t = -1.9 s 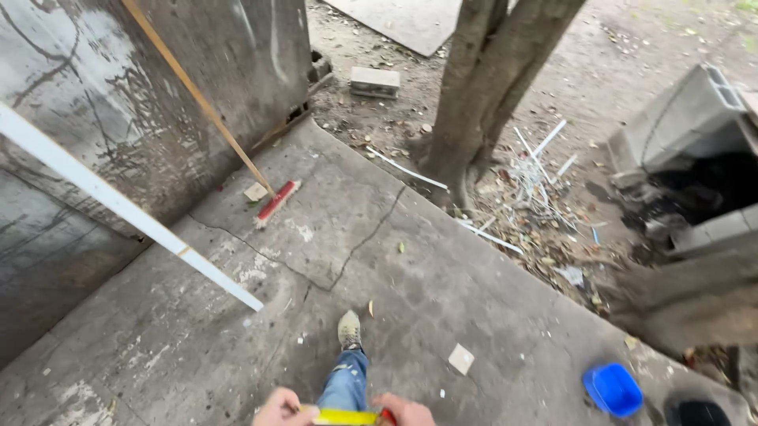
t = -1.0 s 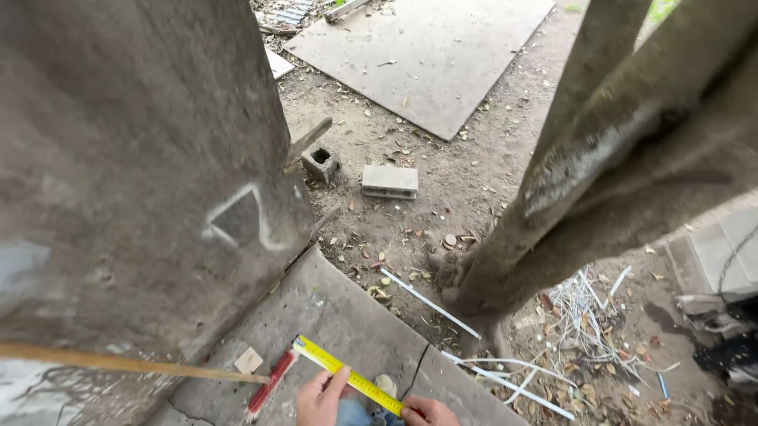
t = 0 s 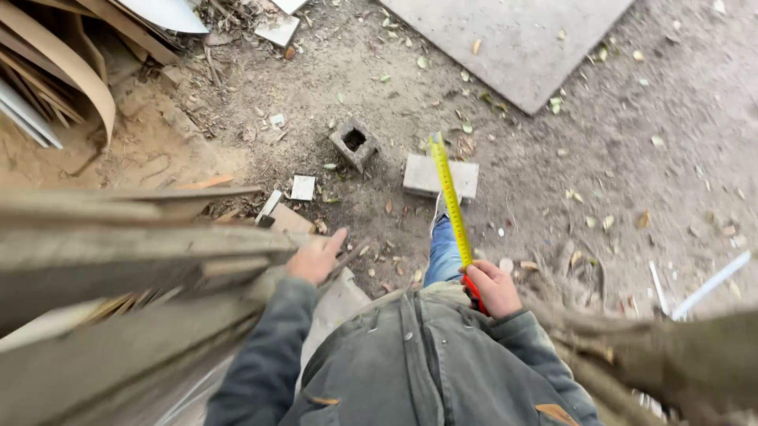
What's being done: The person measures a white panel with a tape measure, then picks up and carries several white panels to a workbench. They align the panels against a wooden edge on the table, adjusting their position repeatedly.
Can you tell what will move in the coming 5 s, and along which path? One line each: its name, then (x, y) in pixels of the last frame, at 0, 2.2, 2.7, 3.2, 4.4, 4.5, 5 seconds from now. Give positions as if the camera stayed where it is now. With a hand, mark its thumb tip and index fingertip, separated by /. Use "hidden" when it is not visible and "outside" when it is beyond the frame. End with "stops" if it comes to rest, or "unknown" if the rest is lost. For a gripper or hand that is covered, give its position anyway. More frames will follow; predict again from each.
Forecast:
red tape measure with yellow blade: (475, 292) outside outside outside outside outside outside
left hand: (333, 244)/(326, 233) (104, 159)/(113, 162) outside outside outside outside outside
right hand: (470, 271)/(461, 275) outside outside outside outside outside outside

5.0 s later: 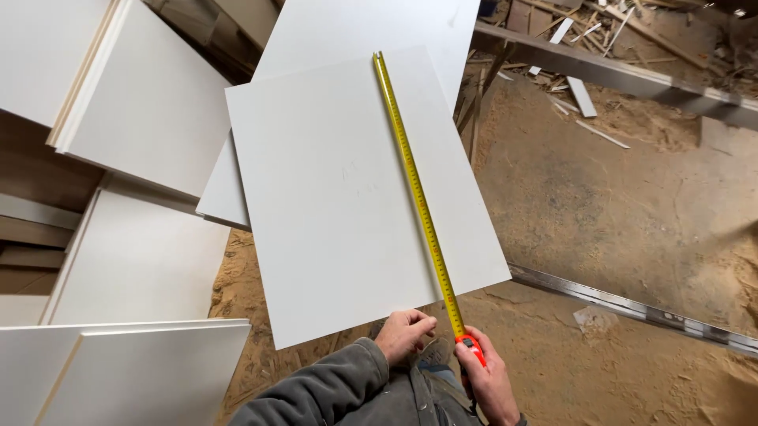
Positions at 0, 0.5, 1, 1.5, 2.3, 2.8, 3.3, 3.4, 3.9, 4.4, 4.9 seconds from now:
red tape measure with yellow blade: (471, 350) (472, 351) (473, 348) (472, 349) (472, 348) (472, 349) (472, 349) (472, 350) (475, 351) (502, 365) (598, 415)
left hand: (432, 324)/(433, 332) (439, 328)/(440, 328) (452, 311)/(460, 309) (454, 309)/(461, 309) (455, 309)/(461, 309) (451, 305)/(459, 310) (451, 305)/(459, 310) (451, 306)/(460, 311) (454, 297)/(465, 301) (495, 335)/(502, 336) (539, 330)/(542, 338)
right hand: (461, 350)/(460, 334) (462, 350)/(471, 332) (459, 347)/(471, 324) (459, 347)/(472, 325) (459, 347)/(473, 325) (460, 349)/(473, 325) (459, 349)/(472, 327) (460, 349)/(472, 326) (463, 352)/(481, 318) (492, 365)/(516, 334) (585, 412)/(588, 375)

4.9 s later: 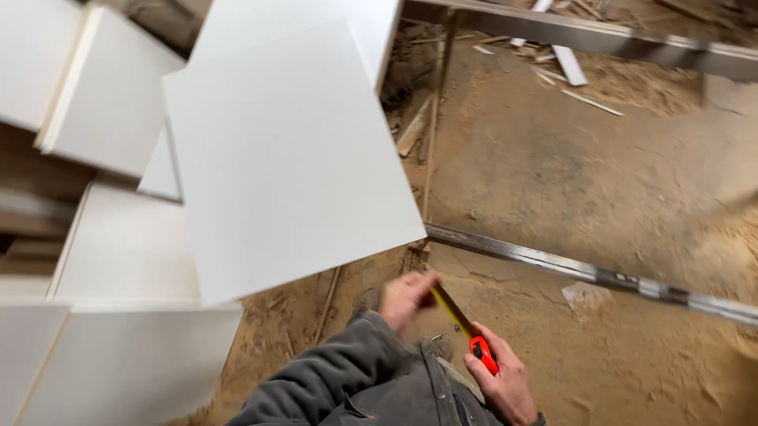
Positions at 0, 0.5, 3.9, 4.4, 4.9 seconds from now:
red tape measure with yellow blade: (482, 355) (468, 235) hidden outside outside
left hand: (433, 276)/(437, 284) (156, 317)/(160, 313) unknown
right hand: (472, 353)/(484, 321) (466, 236)/(465, 233) unknown

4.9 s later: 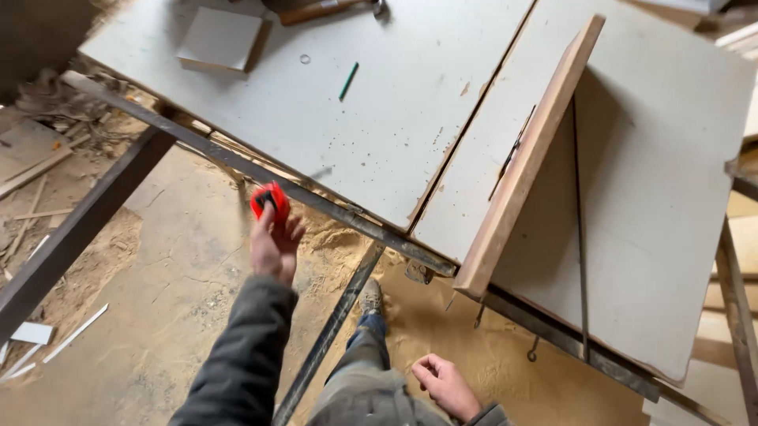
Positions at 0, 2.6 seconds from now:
left hand: (268, 211)/(279, 207) outside

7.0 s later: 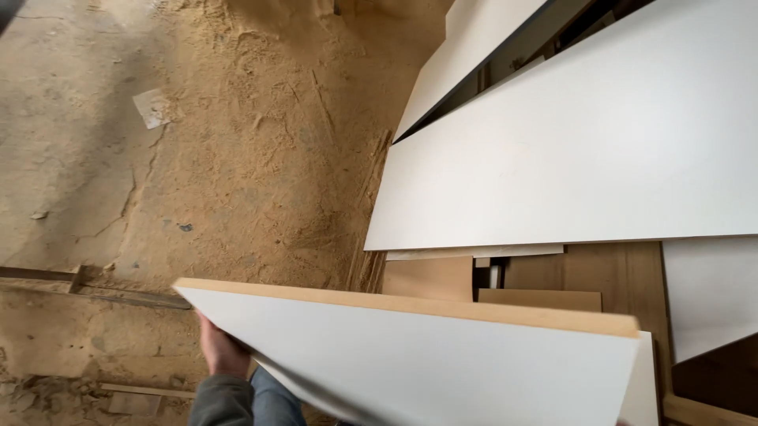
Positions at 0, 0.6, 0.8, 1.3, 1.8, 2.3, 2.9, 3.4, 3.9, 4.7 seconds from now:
white panel with pencil marks: (432, 361) outside outside outside (300, 412) (294, 398) (30, 345) outside outside outside
left hand: (192, 315)/(224, 296) outside outside outside outside outside outside outside outside outside

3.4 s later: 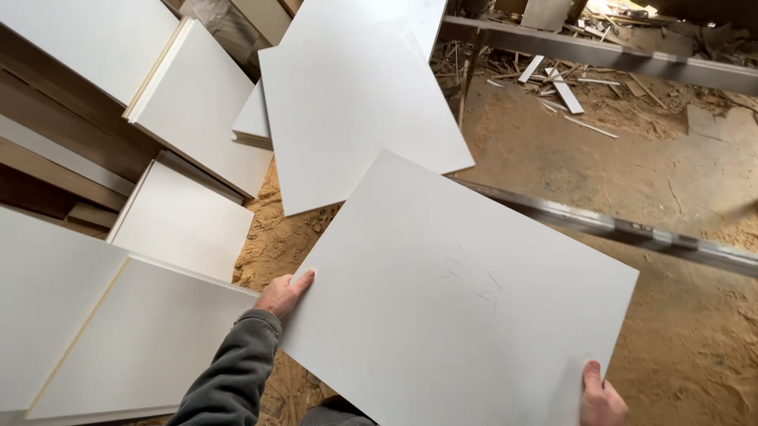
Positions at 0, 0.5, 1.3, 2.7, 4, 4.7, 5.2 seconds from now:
white panel with pencil marks: (450, 302) (466, 214) (356, 107) (362, 114) (371, 89) (360, 92) (360, 86)
left hand: (310, 272)/(303, 292) (307, 244)/(322, 259) (321, 222)/(270, 200) (287, 250)/(273, 242) (308, 203)/(288, 206) (279, 84)/(275, 86) (284, 31)/(275, 30)
right hand: (592, 362)/(579, 367) (598, 247)/(574, 250) (427, 180)/(435, 176) (486, 153)/(485, 142) (480, 136)/(477, 124) (422, 48)/(430, 44) (411, 30)/(417, 33)

